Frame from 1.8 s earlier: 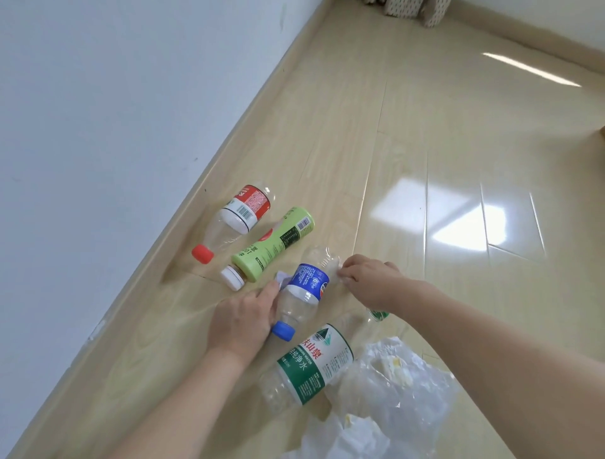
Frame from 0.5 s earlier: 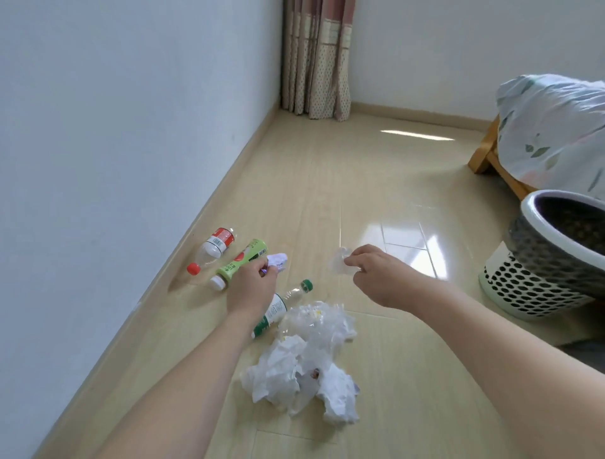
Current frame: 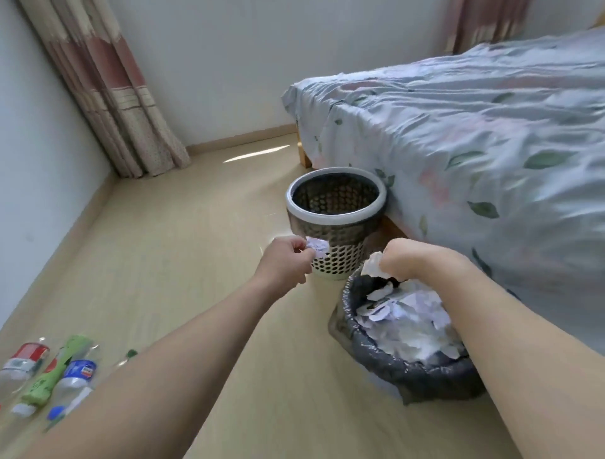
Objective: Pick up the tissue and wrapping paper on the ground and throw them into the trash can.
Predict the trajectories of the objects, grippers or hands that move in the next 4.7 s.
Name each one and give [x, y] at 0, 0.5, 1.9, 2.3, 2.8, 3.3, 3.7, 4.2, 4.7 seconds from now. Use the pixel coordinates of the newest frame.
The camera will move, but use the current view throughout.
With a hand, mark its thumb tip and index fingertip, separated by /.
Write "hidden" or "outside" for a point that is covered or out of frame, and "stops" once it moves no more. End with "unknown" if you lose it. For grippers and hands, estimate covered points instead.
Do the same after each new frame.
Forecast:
clear plastic wrapper: hidden hidden [119, 396] [78, 396] [164, 301] [411, 297] [406, 329] [412, 318] hidden
small white tissue: hidden hidden [91, 435] [54, 439] [110, 314] [387, 254] hidden hidden hidden
left hand: [310, 253]/[311, 264] [298, 276]/[307, 281] [94, 443]/[88, 443] [43, 434]/[39, 442] [94, 323]/[106, 310] [379, 256]/[383, 258] [384, 338]/[383, 329] [349, 273]/[361, 281] [104, 340]/[119, 336]

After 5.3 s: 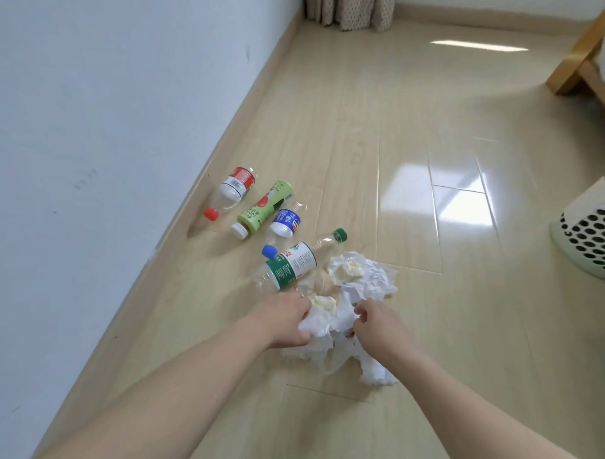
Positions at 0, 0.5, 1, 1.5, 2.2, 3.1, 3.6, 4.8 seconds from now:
white tissue sheet: [316, 324] [299, 310] [247, 284] [207, 309] [509, 236] hidden hidden hidden
small white tissue scrap: hidden hidden [279, 297] [265, 283] outside hidden hidden hidden
small cream wrapper: [323, 303] [323, 303] [323, 303] [323, 303] [323, 303] [323, 303] [323, 303] [299, 294]
left hand: [309, 330]/[300, 318] [291, 293]/[291, 300] [245, 264]/[231, 266] [209, 284]/[190, 290] [539, 245]/[559, 237] outside [383, 239]/[392, 239] [290, 285]/[286, 290]
right hand: [361, 318]/[354, 306] [336, 300]/[332, 301] [307, 313]/[306, 296] [285, 290]/[283, 293] outside outside [475, 273]/[454, 251] [326, 290]/[325, 285]

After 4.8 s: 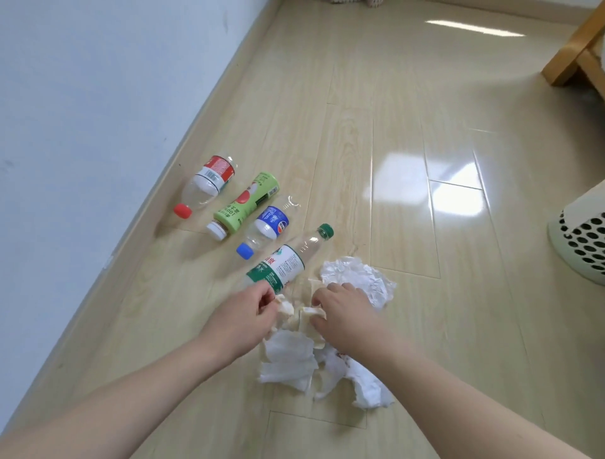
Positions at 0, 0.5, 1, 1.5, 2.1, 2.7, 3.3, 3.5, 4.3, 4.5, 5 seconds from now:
small cream wrapper: [285, 307] [269, 333] [259, 317] outside hidden hidden hidden hidden hidden hidden hidden
beige paper scrap: [313, 312] [301, 317] [333, 303] outside hidden hidden hidden hidden hidden hidden hidden
wrinkled white tissue: [288, 360] [288, 360] [288, 360] [288, 360] [288, 360] [288, 360] [271, 355] [211, 377] [215, 356] [215, 349] [236, 363]
thin white tissue strip: hidden hidden hidden hidden hidden hidden hidden hidden [281, 345] [281, 346] [326, 358]
left hand: [275, 301]/[269, 307] [261, 330]/[257, 331] [249, 309]/[247, 320] outside outside [317, 341]/[319, 336] [240, 386]/[234, 384] [200, 375]/[197, 383] [170, 352]/[171, 358] [177, 344]/[170, 355] [206, 353]/[203, 358]
right hand: [315, 305]/[314, 296] [304, 306]/[309, 309] [333, 303]/[342, 308] outside outside [434, 351]/[411, 331] [339, 376]/[328, 358] [309, 371]/[302, 348] [292, 372]/[285, 360] [298, 371]/[285, 366] [325, 370]/[320, 371]

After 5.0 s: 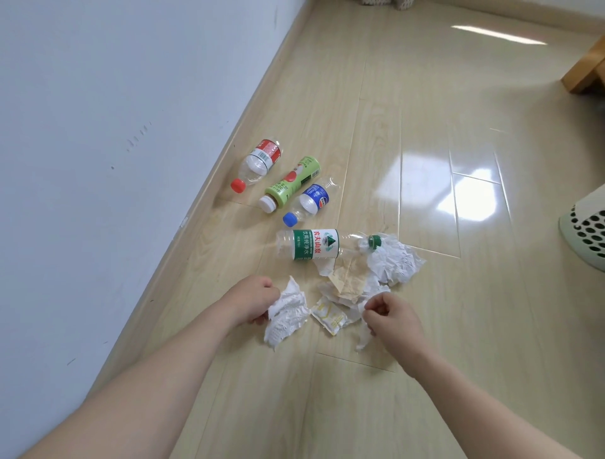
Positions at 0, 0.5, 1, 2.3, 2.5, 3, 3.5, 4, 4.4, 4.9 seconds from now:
wrinkled white tissue: [286, 312] [368, 263] outside hidden hidden hidden hidden hidden hidden hidden
thin white tissue strip: [371, 305] [486, 277] outside hidden hidden hidden hidden hidden hidden hidden
yellow and white wrapper: [328, 316] [328, 316] [328, 316] [328, 316] [328, 316] [329, 321] [310, 318] [300, 308] [301, 299] [311, 282]
brown paper sheet: [348, 281] [348, 281] [348, 281] [348, 281] [348, 281] [348, 281] [344, 273] [352, 263] [371, 260] [450, 280]
left hand: [268, 298]/[267, 300] [363, 256]/[366, 264] outside outside [421, 244]/[423, 250] [322, 332]/[324, 315] [298, 320]/[298, 311] [290, 308]/[295, 295] [291, 287]/[287, 292] [307, 274]/[313, 275]
right hand: [369, 314]/[366, 314] [488, 271]/[494, 266] outside outside [533, 274]/[511, 256] [401, 313]/[392, 298] [349, 315]/[354, 301] [362, 266]/[362, 279] [385, 247]/[389, 267] [492, 255]/[463, 251]

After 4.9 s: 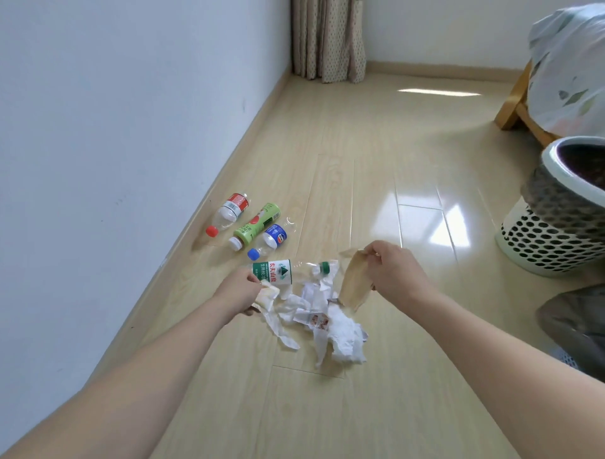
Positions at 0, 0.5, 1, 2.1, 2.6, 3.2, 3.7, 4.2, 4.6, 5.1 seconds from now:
yellow and white wrapper: [267, 300] outside hidden hidden hidden hidden hidden hidden hidden hidden
brown paper sheet: [355, 279] outside outside outside outside outside outside outside hidden hidden
translucent tissue piece: [284, 331] hidden hidden [259, 317] [258, 320] [341, 260] outside hidden hidden hidden
small white paper scrap: hidden hidden hidden [286, 289] [274, 295] [400, 257] outside hidden hidden hidden
pale lilac paper piece: hidden hidden hidden hidden hidden hidden hidden hidden [386, 335] [370, 332]
left hand: [254, 289]/[258, 289] outside outside [248, 312]/[250, 314] [245, 310]/[248, 309] [334, 261]/[336, 267] outside [604, 267]/[603, 268] [318, 282]/[322, 283] [330, 348]/[313, 340]
right hand: [378, 255]/[359, 255] outside outside [284, 294]/[282, 286] [268, 303]/[269, 292] [407, 262]/[392, 252] outside outside [406, 285]/[395, 275] [367, 328]/[374, 327]

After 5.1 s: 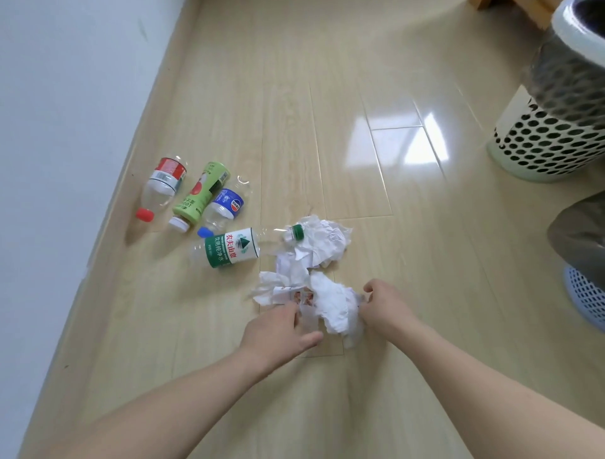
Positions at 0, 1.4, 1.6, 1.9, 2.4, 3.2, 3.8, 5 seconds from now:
long white tissue strip: [307, 322] outside outside hidden hidden hidden hidden hidden
pale lilac paper piece: [361, 301] outside outside hidden hidden hidden hidden hidden
white paper piece: [270, 289] [270, 289] [270, 289] [270, 289] [270, 289] [275, 287] [382, 199] hidden
tiny white paper scrap: hidden [384, 356] [384, 356] [384, 356] [384, 356] [457, 294] [552, 213] hidden
left hand: [317, 331]/[296, 325] outside outside outside [308, 265]/[312, 267] [267, 287]/[265, 294] [415, 190]/[406, 190] [498, 206]/[497, 202]
right hand: [357, 295]/[365, 290] outside outside outside [397, 331]/[387, 317] [374, 324]/[367, 329] [566, 184]/[555, 188] outside/[573, 187]

